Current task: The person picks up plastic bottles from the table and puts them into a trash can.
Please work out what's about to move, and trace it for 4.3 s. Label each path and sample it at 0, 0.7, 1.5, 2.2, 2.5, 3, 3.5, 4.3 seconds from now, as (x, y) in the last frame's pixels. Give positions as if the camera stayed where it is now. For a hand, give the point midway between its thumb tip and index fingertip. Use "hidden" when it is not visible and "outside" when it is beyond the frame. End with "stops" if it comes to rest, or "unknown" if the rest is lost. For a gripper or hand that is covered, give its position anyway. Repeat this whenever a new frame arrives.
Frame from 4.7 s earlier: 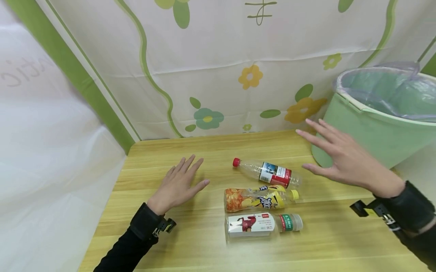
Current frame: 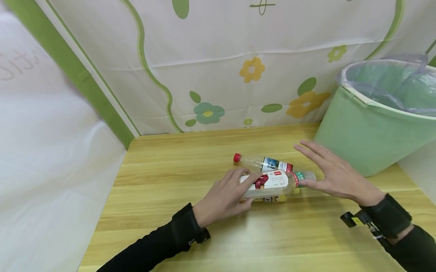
clear bottle with white and red label: (275, 183) (289, 176) (291, 180) (297, 175) (298, 174) (301, 171) (307, 166) (344, 125)
left hand: (257, 188) (272, 180) (274, 184) (249, 182) (219, 171) (175, 168) unknown
right hand: (300, 166) (291, 180) (294, 179) (298, 177) (300, 176) (304, 173) (308, 166) (349, 129)

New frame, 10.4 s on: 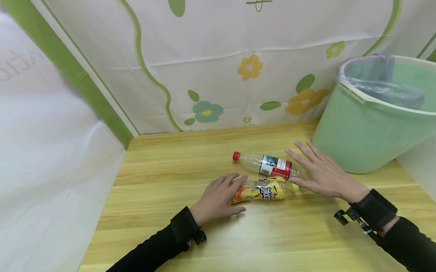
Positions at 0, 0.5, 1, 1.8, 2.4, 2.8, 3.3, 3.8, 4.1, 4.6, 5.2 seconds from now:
yellow and orange iced tea bottle: (260, 190) (260, 190) (258, 181) (258, 157) (268, 153) (279, 153) (285, 155) (289, 159) (290, 161) (290, 165) (293, 168)
left hand: (247, 194) (242, 193) (238, 185) (237, 161) (249, 156) (258, 156) (266, 158) (271, 161) (272, 164) (253, 163) (216, 167)
right hand: (291, 166) (292, 166) (299, 160) (313, 148) (311, 148) (306, 152) (297, 156) (298, 159) (298, 162) (301, 165) (302, 170)

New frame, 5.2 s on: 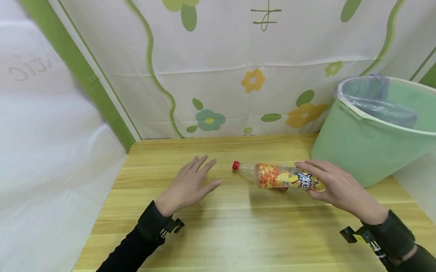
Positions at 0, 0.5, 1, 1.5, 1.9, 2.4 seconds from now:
yellow and orange iced tea bottle: (293, 178) (291, 180) (290, 184) (301, 174) (325, 149) (360, 118)
left hand: (218, 173) (200, 179) unknown
right hand: (301, 179) (303, 182) (302, 185) (313, 174) (339, 151) (376, 120)

